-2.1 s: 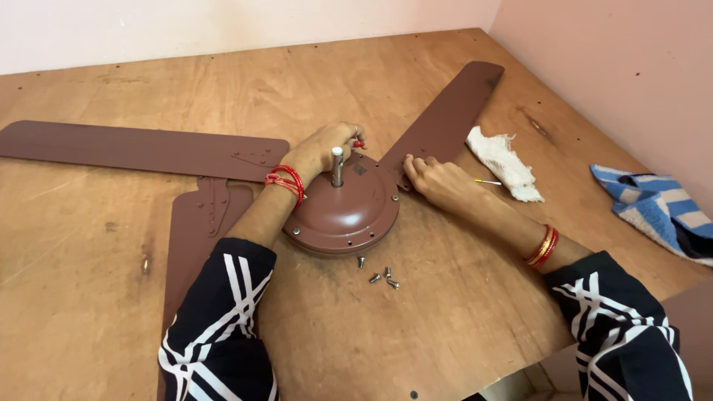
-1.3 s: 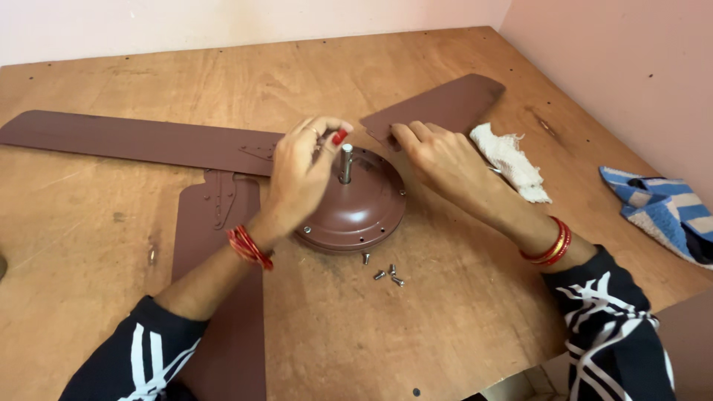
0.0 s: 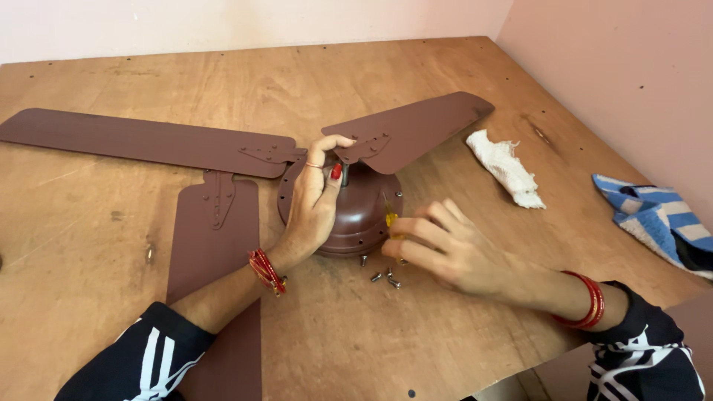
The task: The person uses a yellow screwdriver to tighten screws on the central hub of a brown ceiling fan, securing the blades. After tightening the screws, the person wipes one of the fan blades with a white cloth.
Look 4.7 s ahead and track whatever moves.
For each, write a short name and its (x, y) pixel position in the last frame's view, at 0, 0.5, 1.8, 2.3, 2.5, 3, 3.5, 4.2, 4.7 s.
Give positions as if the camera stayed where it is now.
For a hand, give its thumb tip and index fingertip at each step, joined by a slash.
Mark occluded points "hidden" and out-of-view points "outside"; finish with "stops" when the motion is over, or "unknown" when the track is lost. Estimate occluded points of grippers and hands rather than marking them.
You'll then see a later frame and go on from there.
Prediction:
brown fan blade: (410, 129) (409, 128) (414, 127) (414, 128) (414, 128) (412, 126) (413, 127) (451, 112) (412, 131)
yellow screwdriver: (392, 221) (393, 188) (375, 182) (367, 181) (368, 183) (376, 195) stops
white cloth: (505, 167) (505, 167) (505, 167) (505, 167) (505, 167) (505, 167) (490, 158) (392, 134) (439, 108)
left hand: (337, 168)/(346, 141) (338, 168)/(345, 140) (339, 175)/(351, 145) (339, 176)/(351, 144) (339, 176)/(351, 144) (348, 173)/(350, 146) (344, 175)/(351, 147) (347, 179)/(352, 147) (347, 181)/(353, 146)
right hand: (413, 257)/(390, 241) (416, 208)/(417, 202) (396, 202)/(389, 192) (403, 207)/(376, 188) (399, 214)/(372, 193) (467, 169)/(442, 152) (496, 168)/(483, 150) (394, 135)/(392, 114) (429, 117)/(418, 101)

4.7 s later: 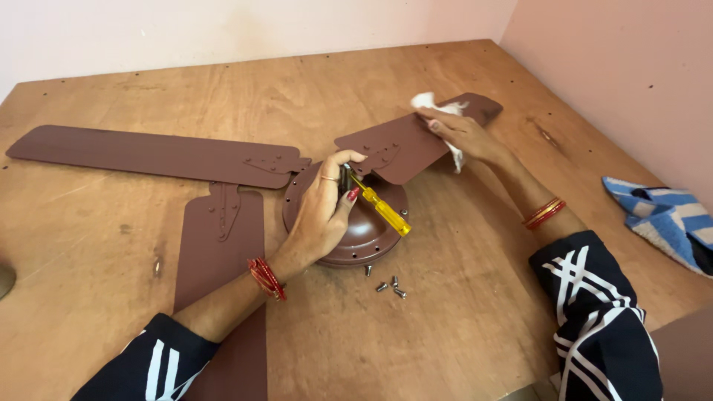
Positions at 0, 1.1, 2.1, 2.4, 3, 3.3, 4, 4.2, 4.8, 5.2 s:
brown fan blade: (414, 139) (407, 139) (388, 172) (387, 174) (396, 174) (401, 174) (406, 178) (406, 177) (399, 170) (409, 170)
white cloth: (441, 116) (432, 115) (431, 149) (412, 150) (431, 122) (482, 114) (432, 120) (470, 112) (416, 123) (408, 160)
left hand: (350, 190)/(356, 155) (354, 191)/(350, 150) (353, 195)/(356, 175) (351, 194)/(357, 178) (363, 207)/(337, 163) (376, 214)/(363, 177) (381, 223)/(376, 198) (384, 222)/(368, 178) (375, 217)/(376, 200) (369, 215)/(367, 194)
right hand: (432, 124)/(421, 109) (439, 147)/(413, 117) (423, 180)/(406, 142) (423, 207)/(395, 145) (433, 146)/(423, 113) (470, 126)/(469, 102) (435, 161)/(419, 127) (476, 124)/(473, 97) (429, 167)/(422, 129) (414, 203)/(402, 170)

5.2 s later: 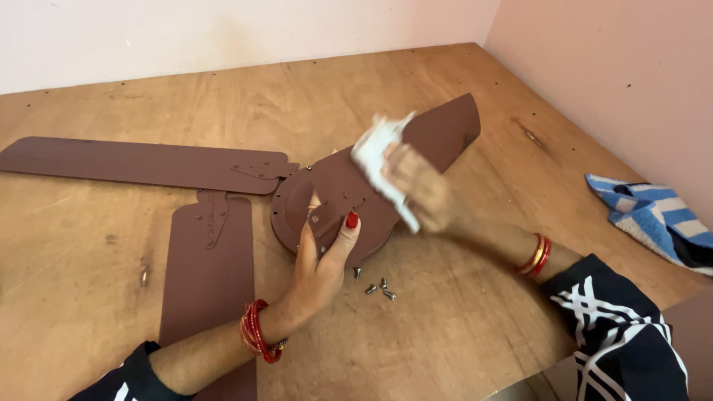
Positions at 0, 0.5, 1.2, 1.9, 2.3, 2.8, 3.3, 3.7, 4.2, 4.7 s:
brown fan blade: (390, 169) (389, 174) (402, 160) (433, 161) (414, 168) (402, 143) (379, 170) (391, 163) (379, 185) (382, 182)
white cloth: (379, 158) (466, 112) (368, 161) (401, 189) (417, 151) (367, 181) (415, 116) (355, 180) (412, 87) (407, 93)
left hand: (351, 216)/(350, 195) (360, 224)/(355, 193) (387, 245)/(348, 178) (379, 253)/(367, 165) (381, 240)/(378, 194) (346, 207)/(366, 199) (334, 218)/(350, 201) (344, 248)/(356, 234) (340, 257)/(350, 241) (344, 254)/(353, 234)
right hand: (397, 202)/(384, 169) (453, 129)/(461, 106) (394, 201)/(384, 165) (441, 182)/(418, 178) (450, 142)/(434, 117) (390, 239)/(374, 195) (416, 174)/(420, 134) (377, 211)/(370, 192) (419, 107)/(419, 87) (411, 117)/(413, 96)

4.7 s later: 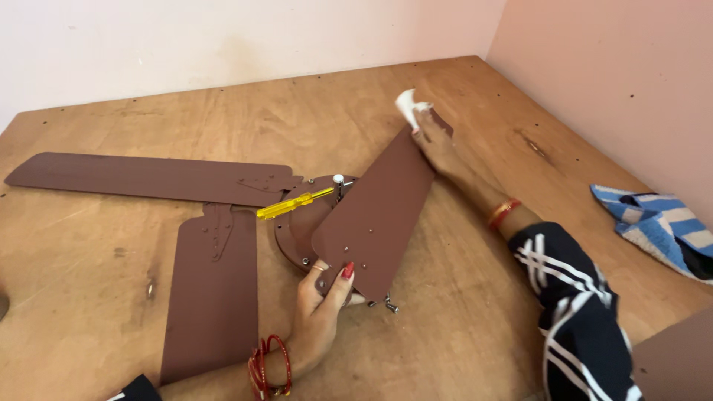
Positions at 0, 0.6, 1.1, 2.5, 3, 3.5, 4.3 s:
brown fan blade: (384, 198) (396, 186) (384, 201) (383, 203) (381, 203) (399, 186) (398, 188)
white cloth: (411, 109) (362, 250) (421, 139) (414, 114) (431, 122) (364, 261) (363, 265)
left hand: (347, 270)/(357, 250) (348, 271)/(357, 253) (348, 269)/(359, 251) (355, 272)/(363, 256) (355, 272)/(363, 250) (358, 275)/(365, 257) (380, 301)/(372, 268)
right hand: (415, 132)/(417, 111) (389, 291)/(359, 265) (423, 172)/(422, 145) (421, 135)/(419, 117) (426, 142)/(436, 124) (393, 316)/(368, 277) (389, 328)/(360, 284)

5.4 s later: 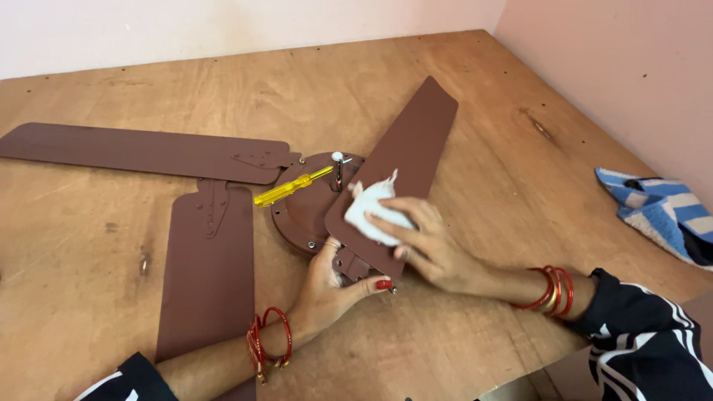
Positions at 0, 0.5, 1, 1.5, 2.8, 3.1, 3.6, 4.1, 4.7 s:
brown fan blade: (399, 167) (399, 165) (396, 161) (388, 175) (387, 178) (400, 164) (393, 177) (389, 179) (395, 169)
white cloth: (375, 212) (373, 209) (365, 224) (380, 155) (382, 121) (359, 220) (388, 163) (396, 162) (380, 252)
right hand: (393, 250)/(370, 217) (394, 260)/(373, 212) (397, 269)/(364, 230) (402, 183)/(384, 155) (394, 149)/(385, 121) (387, 255)/(354, 228) (408, 202)/(393, 165) (406, 203)/(400, 163) (414, 261)/(390, 258)

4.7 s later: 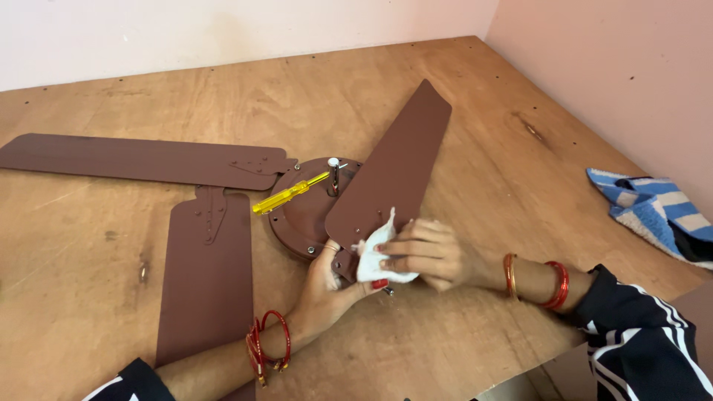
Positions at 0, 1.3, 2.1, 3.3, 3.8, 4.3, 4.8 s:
brown fan blade: (392, 173) (446, 184) (408, 186) (420, 180) (413, 184) (405, 196) (413, 184)
white cloth: (379, 254) hidden (425, 244) (377, 223) (388, 243) (439, 136) (383, 187)
left hand: (382, 285)/(367, 230) (373, 275)/(365, 230) (355, 261)/(365, 248) (368, 285)/(372, 255) (366, 281)/(371, 250) (367, 278)/(376, 242) (367, 279)/(374, 248)
right hand: (412, 263)/(388, 260) (454, 191)/(468, 183) (430, 248)/(417, 228) (393, 276)/(375, 219) (405, 261)/(396, 257) (436, 170)/(437, 143) (410, 221)/(381, 197)

